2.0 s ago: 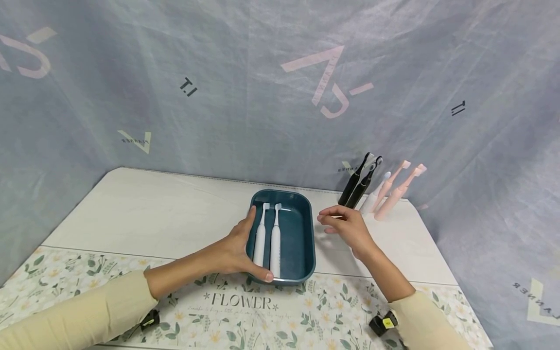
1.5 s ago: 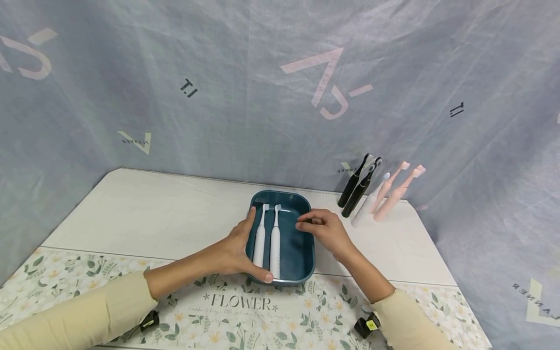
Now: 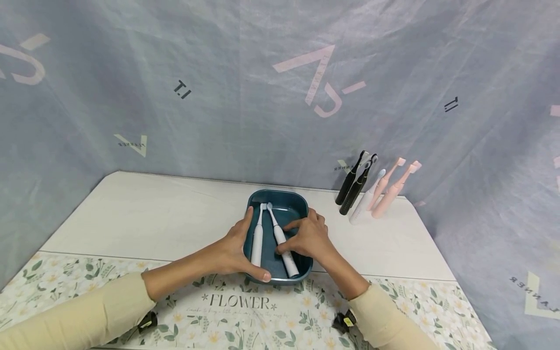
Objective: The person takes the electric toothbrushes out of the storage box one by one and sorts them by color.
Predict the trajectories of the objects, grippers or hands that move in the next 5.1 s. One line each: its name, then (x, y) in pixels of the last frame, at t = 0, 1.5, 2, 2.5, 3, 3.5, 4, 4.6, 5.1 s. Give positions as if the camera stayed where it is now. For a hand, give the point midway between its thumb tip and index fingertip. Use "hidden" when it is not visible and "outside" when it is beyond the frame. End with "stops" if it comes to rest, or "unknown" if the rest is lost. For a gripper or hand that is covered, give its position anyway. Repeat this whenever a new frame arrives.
white electric toothbrush: (282, 242) (299, 223) (301, 216) (306, 210) (317, 201) (330, 196) (342, 199) (356, 203) (368, 205)
right hand: (281, 242) (297, 224) (300, 218) (305, 213) (316, 206) (330, 202) (341, 205) (355, 207) (366, 211)

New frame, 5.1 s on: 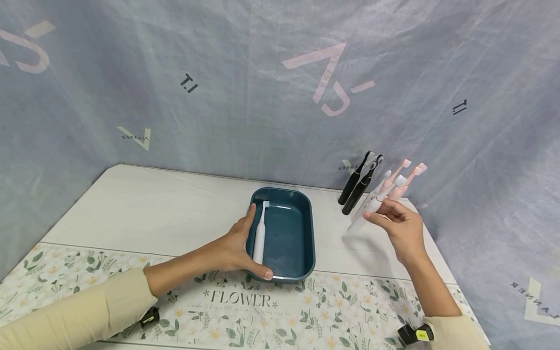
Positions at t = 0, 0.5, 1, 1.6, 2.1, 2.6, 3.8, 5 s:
white electric toothbrush: (374, 206) (383, 207) (385, 206) (383, 204) stops
right hand: (370, 211) (380, 210) (382, 207) (381, 206) (381, 204) (380, 204) (382, 204) (379, 226)

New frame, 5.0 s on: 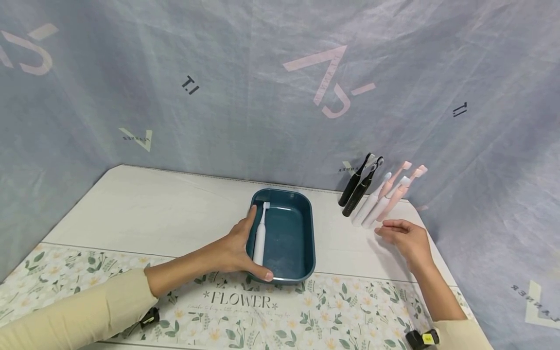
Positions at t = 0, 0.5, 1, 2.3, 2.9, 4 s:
right hand: (380, 228) (364, 237) (350, 233) (331, 218) (321, 210) (297, 212)

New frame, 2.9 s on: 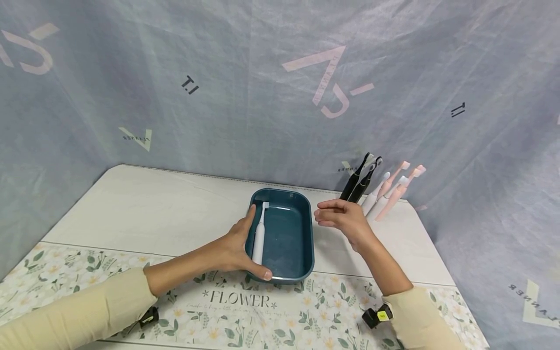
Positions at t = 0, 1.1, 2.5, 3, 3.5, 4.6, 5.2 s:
white electric toothbrush: (259, 237) (259, 237) (259, 237) (259, 237) (261, 238) (274, 224) (307, 200)
right hand: (320, 210) (296, 212) (263, 234) (259, 239) (260, 241) (274, 221) (307, 203)

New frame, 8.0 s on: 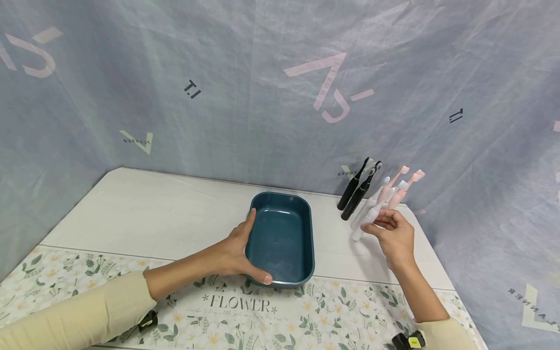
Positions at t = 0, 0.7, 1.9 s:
right hand: (370, 221) (374, 222) (366, 235)

